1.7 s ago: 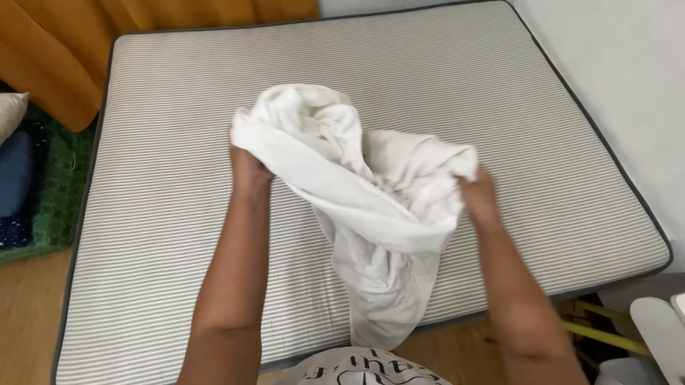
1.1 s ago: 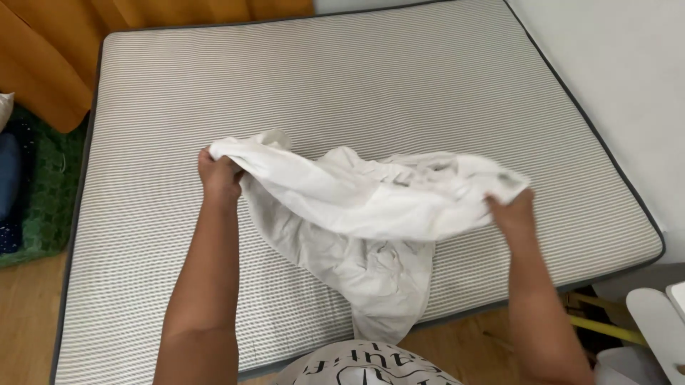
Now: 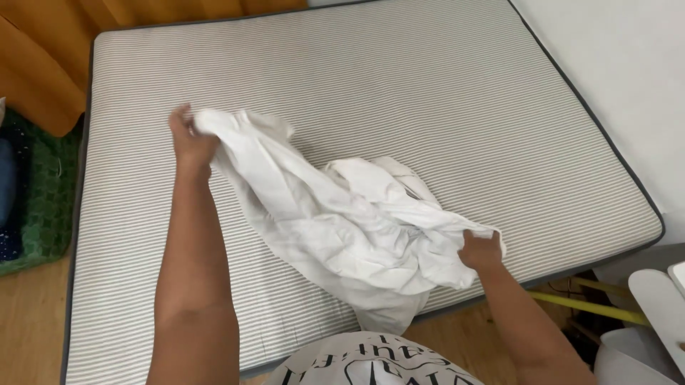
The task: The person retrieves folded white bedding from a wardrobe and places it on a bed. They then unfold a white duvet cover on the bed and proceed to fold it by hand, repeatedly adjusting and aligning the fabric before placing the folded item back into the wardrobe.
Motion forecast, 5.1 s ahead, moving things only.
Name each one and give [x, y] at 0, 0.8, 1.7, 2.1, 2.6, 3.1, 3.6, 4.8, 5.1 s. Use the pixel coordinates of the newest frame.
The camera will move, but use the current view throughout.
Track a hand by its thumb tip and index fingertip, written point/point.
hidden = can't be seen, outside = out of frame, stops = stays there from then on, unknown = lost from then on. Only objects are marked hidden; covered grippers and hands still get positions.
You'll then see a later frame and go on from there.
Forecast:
white duvet cover: [342, 225] [371, 209] [361, 216] [396, 193] [454, 196] [416, 236] [423, 210] [382, 230] [390, 226]
left hand: [216, 136]/[186, 105] [368, 277]/[364, 236] [404, 115]/[410, 99] [386, 106]/[390, 89] [451, 245]/[424, 177] [458, 176]/[461, 151] [443, 133]/[457, 112] [385, 133]/[383, 132] [345, 139]/[344, 121]
right hand: [461, 249]/[464, 235] [551, 130]/[583, 85] [418, 237]/[409, 212] [616, 143]/[615, 132] outside [527, 168]/[533, 121] [496, 176]/[496, 168] [488, 229]/[483, 215] [553, 174]/[545, 173]

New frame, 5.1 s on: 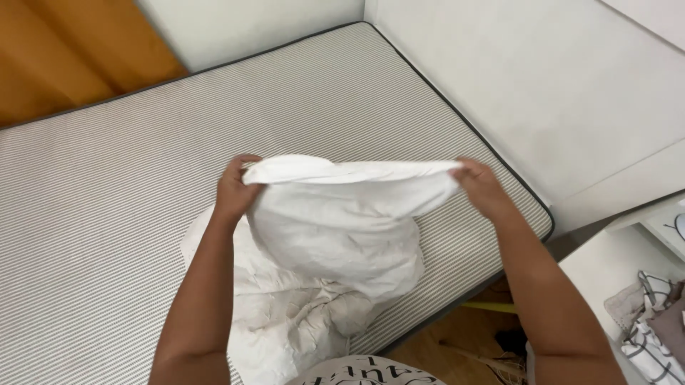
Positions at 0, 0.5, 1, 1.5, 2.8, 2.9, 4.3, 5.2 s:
white duvet cover: [321, 246] [327, 265] [319, 257] [325, 265] [327, 258] [327, 252] [332, 253] [343, 240]
left hand: [262, 175]/[257, 160] [380, 197]/[388, 171] [316, 161]/[328, 157] [374, 237]/[379, 192] [351, 224]/[349, 195] [329, 206]/[330, 184] [334, 133]/[361, 140] [286, 169]/[299, 169]
right hand: [451, 171]/[446, 171] [390, 161]/[394, 160] [405, 239]/[404, 220] [403, 184]/[391, 175] [409, 194]/[409, 168] [412, 222]/[404, 187] [369, 219]/[396, 163] [471, 151]/[447, 145]

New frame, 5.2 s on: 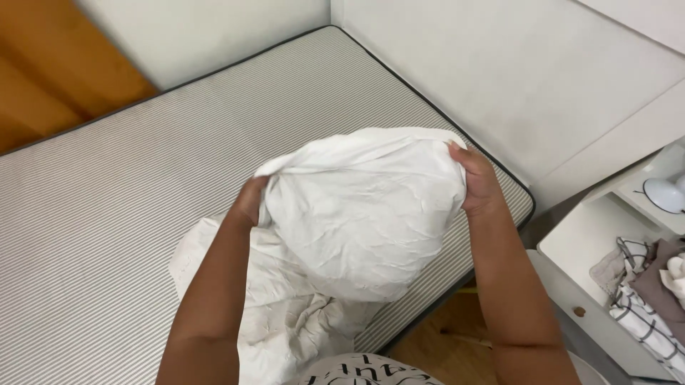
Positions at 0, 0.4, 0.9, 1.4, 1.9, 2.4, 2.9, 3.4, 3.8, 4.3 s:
white duvet cover: [337, 241] [345, 232] [359, 226] [333, 253] [338, 251] [336, 252] [339, 255] [333, 257] [331, 247] [342, 254]
left hand: [277, 175]/[290, 174] [274, 165]/[290, 167] [308, 159]/[309, 156] [338, 148]/[346, 137] [339, 192]/[344, 162] [300, 153]/[346, 151] [335, 173]/[335, 152] [313, 176]/[335, 175] [292, 150]/[324, 152] [376, 219]/[362, 148]
right hand: [453, 146]/[431, 142] [495, 126]/[471, 124] [598, 103]/[585, 92] [392, 200]/[397, 163] [409, 150]/[409, 141] [366, 258]/[348, 229] [380, 185]/[379, 186] [377, 218]/[372, 213] [402, 174]/[394, 162] [401, 147]/[392, 142]

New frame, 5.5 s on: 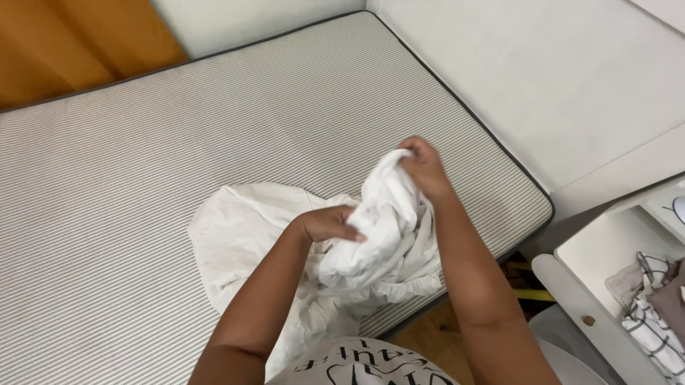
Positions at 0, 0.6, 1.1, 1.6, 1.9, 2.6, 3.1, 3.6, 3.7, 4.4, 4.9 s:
white duvet cover: [342, 257] [338, 249] [345, 243] [360, 244] [358, 247] [339, 236] [337, 251] [333, 264] [327, 257] [345, 260] [339, 266]
left hand: [363, 238]/[376, 222] [327, 171]/[352, 173] [322, 156]/[347, 149] [311, 165]/[335, 168] [379, 194]/[360, 177] [290, 166]/[290, 158] [359, 215]/[333, 169] [325, 179]/[333, 172] [296, 157]/[303, 152] [377, 222]/[364, 174] [338, 187]/[350, 177]
right hand: [400, 160]/[399, 152] [412, 176]/[402, 168] [400, 203]/[395, 176] [491, 185]/[456, 168] [447, 174]/[410, 165] [447, 139]/[437, 139] [384, 173]/[382, 130] [342, 242]/[346, 212] [362, 227]/[359, 219] [381, 168]/[374, 164] [357, 232]/[361, 225]

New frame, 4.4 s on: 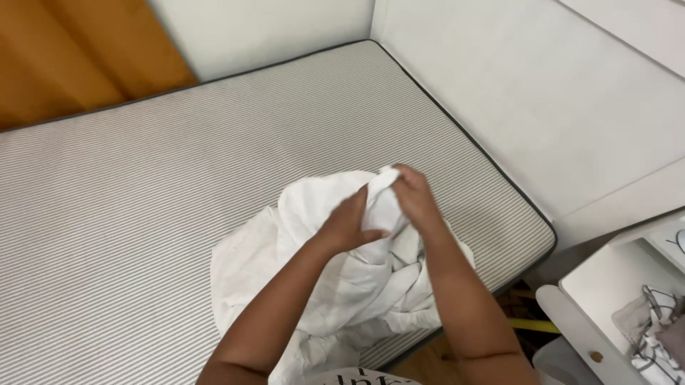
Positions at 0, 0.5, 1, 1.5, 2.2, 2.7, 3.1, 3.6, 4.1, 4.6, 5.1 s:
white duvet cover: [353, 273] [347, 278] [358, 263] [357, 278] [352, 276] [359, 272] [367, 263] [369, 245] [351, 268] [355, 261] [380, 254]
left hand: [386, 235]/[373, 186] [347, 199]/[359, 189] [305, 189]/[304, 178] [366, 221]/[368, 209] [346, 189]/[351, 189] [360, 208]/[348, 180] [349, 221]/[349, 186] [324, 174]/[339, 166] [332, 174]/[352, 162] [258, 169]/[276, 157] [382, 225]/[365, 199]
right hand: [390, 180]/[383, 176] [365, 245]/[369, 237] [448, 165]/[440, 160] [380, 214]/[382, 195] [359, 238]/[367, 197] [391, 213]/[388, 204] [457, 156]/[449, 151] [474, 126]/[483, 130] [368, 223]/[386, 212] [467, 199]/[445, 196] [466, 133]/[450, 136]

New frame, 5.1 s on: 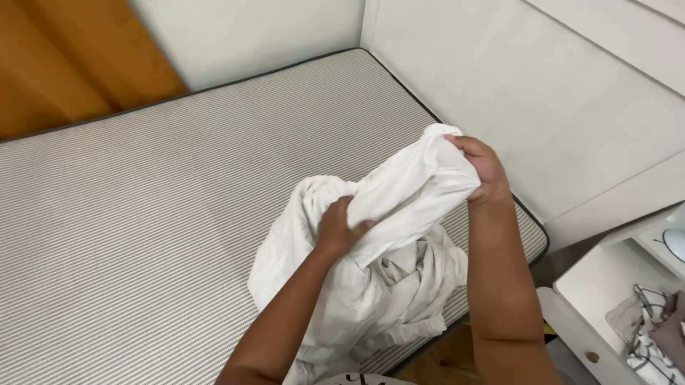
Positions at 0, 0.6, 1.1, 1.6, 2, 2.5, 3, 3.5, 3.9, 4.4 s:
white duvet cover: [369, 257] [355, 263] [351, 262] [384, 255] [373, 218] [361, 227] [357, 231] [353, 244] [346, 235] [358, 217]
left hand: [371, 228]/[354, 202] [319, 172]/[346, 169] [276, 167]/[273, 169] [375, 263]/[357, 226] [265, 234]/[263, 208] [300, 219]/[283, 191] [324, 210]/[327, 207] [318, 169]/[335, 164] [271, 155]/[285, 143] [338, 232]/[335, 218]
right hand: [450, 137]/[434, 140] [358, 239]/[390, 216] [405, 214]/[394, 208] [447, 149]/[436, 145] [578, 80]/[567, 69] [483, 109]/[468, 106] [453, 122]/[446, 117] [356, 246]/[368, 244] [432, 196]/[426, 183] [509, 111]/[515, 89]

